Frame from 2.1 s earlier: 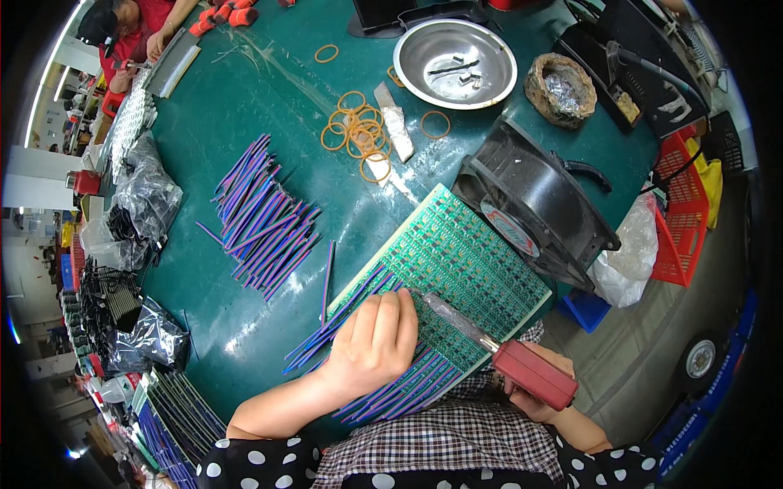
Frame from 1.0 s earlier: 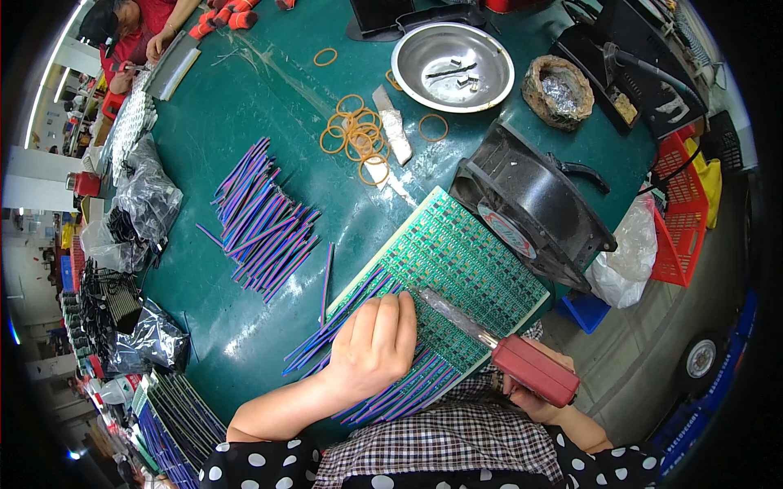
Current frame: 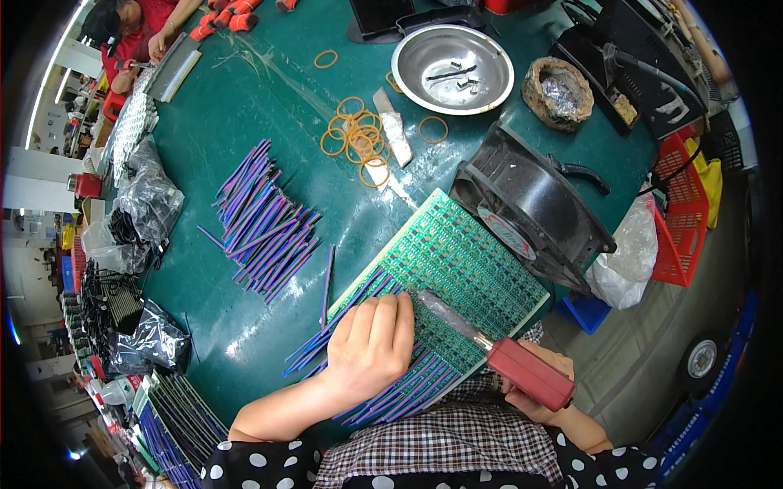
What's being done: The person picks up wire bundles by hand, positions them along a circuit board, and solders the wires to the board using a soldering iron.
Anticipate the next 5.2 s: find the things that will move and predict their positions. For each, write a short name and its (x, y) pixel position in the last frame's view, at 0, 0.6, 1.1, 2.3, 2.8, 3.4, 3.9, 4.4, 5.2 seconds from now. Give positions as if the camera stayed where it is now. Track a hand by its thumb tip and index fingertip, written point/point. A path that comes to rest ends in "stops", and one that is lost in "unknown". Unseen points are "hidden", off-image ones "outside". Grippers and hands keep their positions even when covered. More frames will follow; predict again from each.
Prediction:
red soldering gun: (511, 362) (663, 356) (680, 281) (670, 331) (633, 388) (545, 364) (525, 364) (532, 369) (525, 368)
blue and purple wire: (328, 285) (328, 285) (333, 258) (308, 284) (321, 278) (405, 301) stops
left hand: (395, 322)/(402, 294) (390, 318)/(396, 294) (332, 261)/(317, 252) (272, 299)/(264, 287) (338, 286)/(338, 271) (402, 321)/(410, 300) stops
right hand: (487, 403)/(510, 346) (612, 398)/(615, 341) (661, 313)/(675, 276) (653, 364)/(657, 326) (610, 424)/(603, 380) (532, 405)/(535, 355) (497, 403)/(518, 348) (507, 409)/(524, 354) (500, 407)/(524, 356)

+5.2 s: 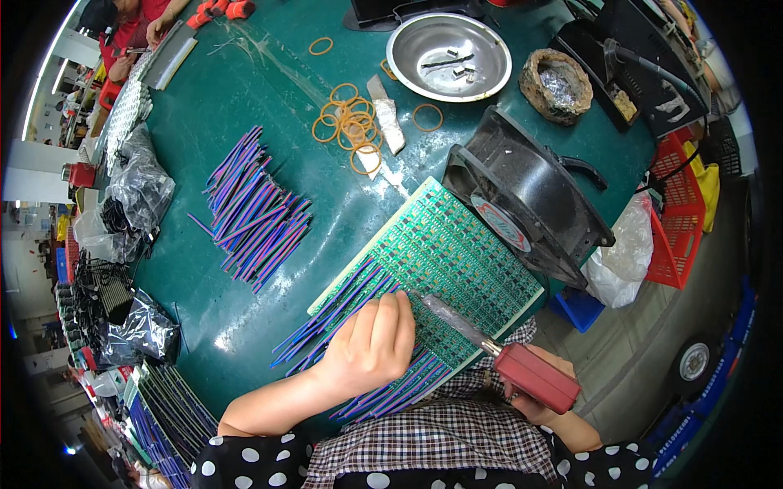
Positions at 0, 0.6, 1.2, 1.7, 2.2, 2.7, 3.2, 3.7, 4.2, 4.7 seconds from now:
red soldering gun: (516, 364) (515, 363) (535, 353) (538, 344) (544, 349) (527, 362) (514, 366) (514, 365) (523, 366) (515, 368)
blue and purple wire: hidden hidden hidden (304, 220) (396, 297) stops
left hand: (393, 312)/(395, 294) (393, 315)/(395, 295) (390, 315)/(396, 292) (301, 227)/(297, 219) (381, 303)/(389, 289) (395, 321)/(403, 297) (394, 324)/(406, 297) (397, 323)/(407, 299) (396, 324)/(401, 300) (397, 326)/(408, 297)
right hand: (491, 404)/(516, 352) (489, 402)/(515, 347) (507, 398)/(528, 341) (523, 391)/(525, 337) (519, 391)/(533, 335) (506, 402)/(519, 349) (488, 403)/(513, 352) (487, 403)/(514, 349) (502, 407)/(517, 356) (490, 407)/(515, 355)

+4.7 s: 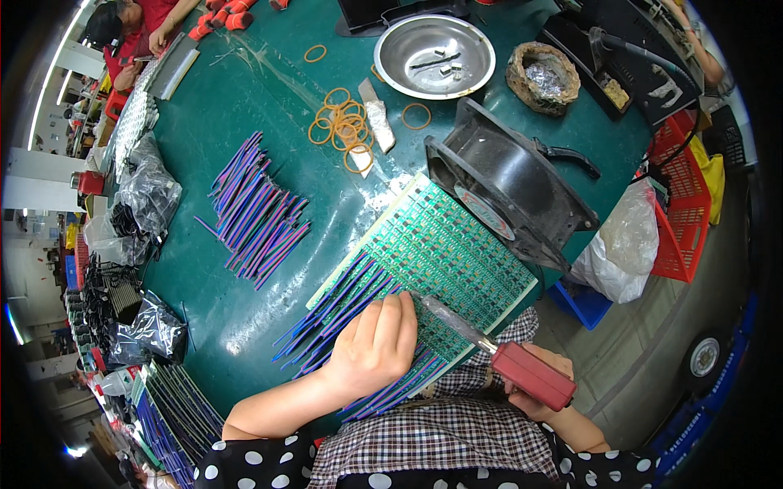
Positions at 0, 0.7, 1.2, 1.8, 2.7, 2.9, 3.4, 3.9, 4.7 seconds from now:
red soldering gun: (514, 363) (521, 362) (541, 348) (540, 346) (543, 345) (540, 352) (544, 361) (524, 365) (522, 371)
blue and purple wire: hidden hidden hidden (279, 260) (298, 278) (311, 277) (404, 293) (404, 298) (401, 299)
left hand: (394, 320)/(403, 291) (396, 317)/(402, 292) (339, 270)/(339, 248) (276, 228)/(277, 215) (294, 284)/(289, 270) (310, 280)/(306, 269) (400, 318)/(409, 300) stops
right hand: (489, 402)/(514, 350) (497, 406)/(518, 353) (520, 392)/(532, 341) (531, 389)/(523, 347) (530, 390)/(535, 335) (515, 393)/(527, 346) (519, 406)/(533, 349) (502, 410)/(517, 355) (510, 412)/(517, 364)

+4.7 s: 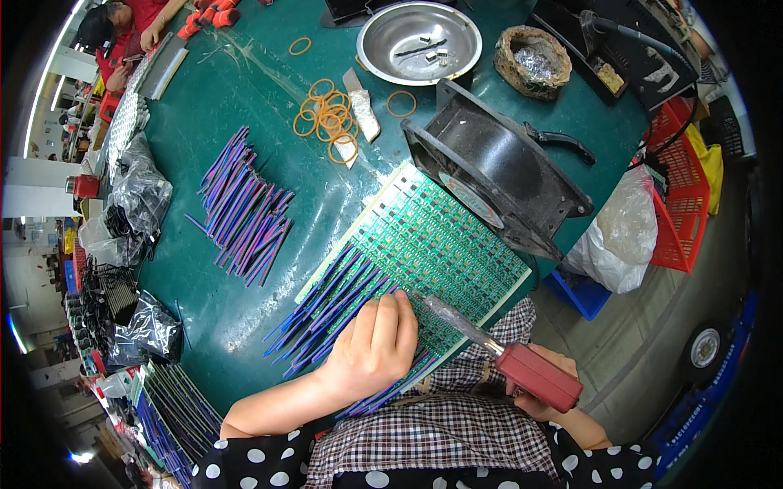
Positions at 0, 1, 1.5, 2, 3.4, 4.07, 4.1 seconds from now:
red soldering gun: (519, 364) (544, 346) (539, 345) (542, 347) (545, 350) (535, 360) (535, 361)
blue and purple wire: hidden hidden (274, 224) (265, 258) (390, 303) (398, 301) (398, 301)
left hand: (388, 313)/(398, 293) (352, 285)/(351, 269) (275, 222)/(274, 218) (258, 225)/(257, 205) (390, 302)/(395, 279) (394, 328)/(404, 301) (395, 328)/(404, 301)
right hand: (506, 406)/(513, 357) (530, 393)/(528, 336) (522, 390)/(527, 335) (532, 394)/(528, 346) (512, 384)/(529, 343) (518, 402)/(526, 350) (518, 402)/(525, 350)

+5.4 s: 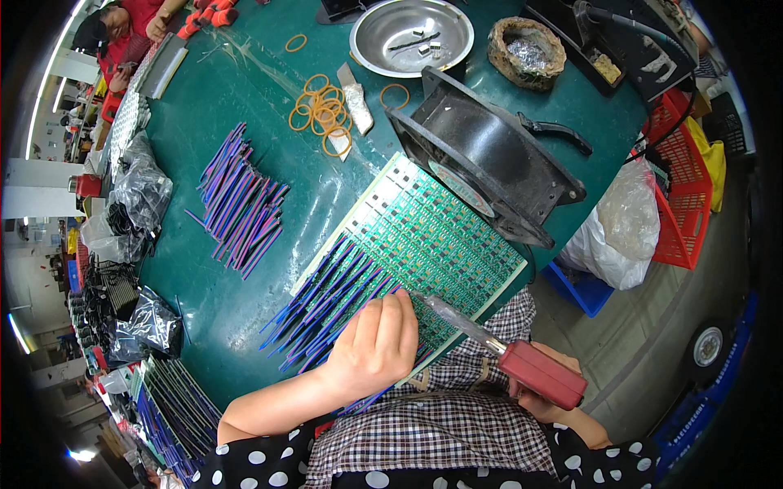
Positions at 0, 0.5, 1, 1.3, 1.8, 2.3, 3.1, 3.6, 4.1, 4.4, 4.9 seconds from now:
red soldering gun: (520, 362) (522, 361) (540, 348) (542, 344) (542, 348) (532, 357) (524, 367) (524, 368) (531, 363) (540, 356) (544, 348)
blue and purple wire: hidden hidden hidden (277, 234) (290, 253) (401, 297) (398, 298) (399, 298) (397, 299) (400, 300) hidden
left hand: (395, 308)/(395, 294) (392, 311)/(400, 292) (398, 323)/(408, 295) (277, 247)/(272, 240) (290, 253)/(298, 243) (401, 318)/(409, 298) (400, 318)/(408, 297) (400, 318)/(408, 299) (401, 319)/(409, 298) (403, 325)/(410, 300) (267, 228)/(263, 222)
right hand: (499, 407)/(516, 353) (496, 409)/(514, 354) (524, 395)/(526, 343) (522, 391)/(530, 336) (513, 384)/(525, 343) (514, 398)/(523, 349) (510, 407)/(521, 360) (503, 411)/(523, 358) (511, 409)/(523, 356) (517, 402)/(527, 354) (530, 394)/(534, 338)

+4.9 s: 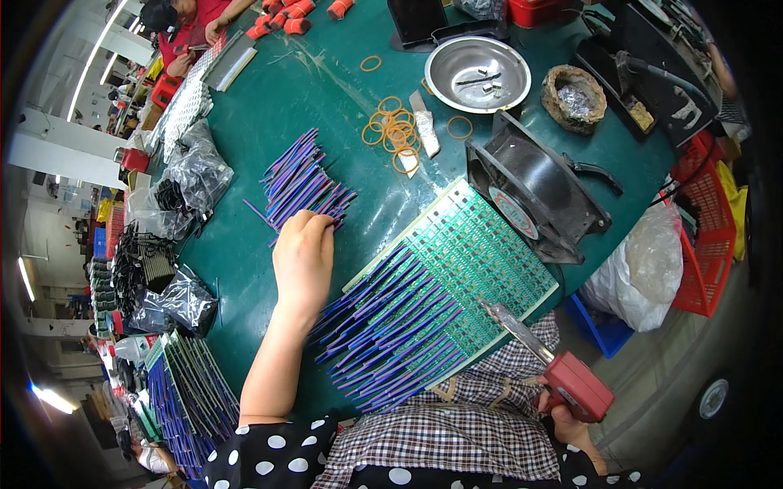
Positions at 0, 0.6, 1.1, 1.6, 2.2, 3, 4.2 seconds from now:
red soldering gun: (563, 372) (562, 374) (558, 385) (547, 386) (546, 391) (544, 393) (571, 375)
blue and purple wire: (335, 222) (327, 238) (451, 312) (451, 313) (450, 315) (449, 314) hidden
left hand: (328, 229)/(325, 222) (337, 236)/(337, 231) (445, 334)/(457, 315) (447, 331)/(453, 315) (446, 333)/(458, 316) (447, 333)/(457, 315) (368, 271)/(369, 256)
right hand: (545, 412)/(555, 363) (539, 411)/(552, 368) (532, 413)/(549, 380) (525, 424)/(545, 376) (533, 426)/(538, 393) (519, 431)/(544, 384) (557, 417)/(556, 374)

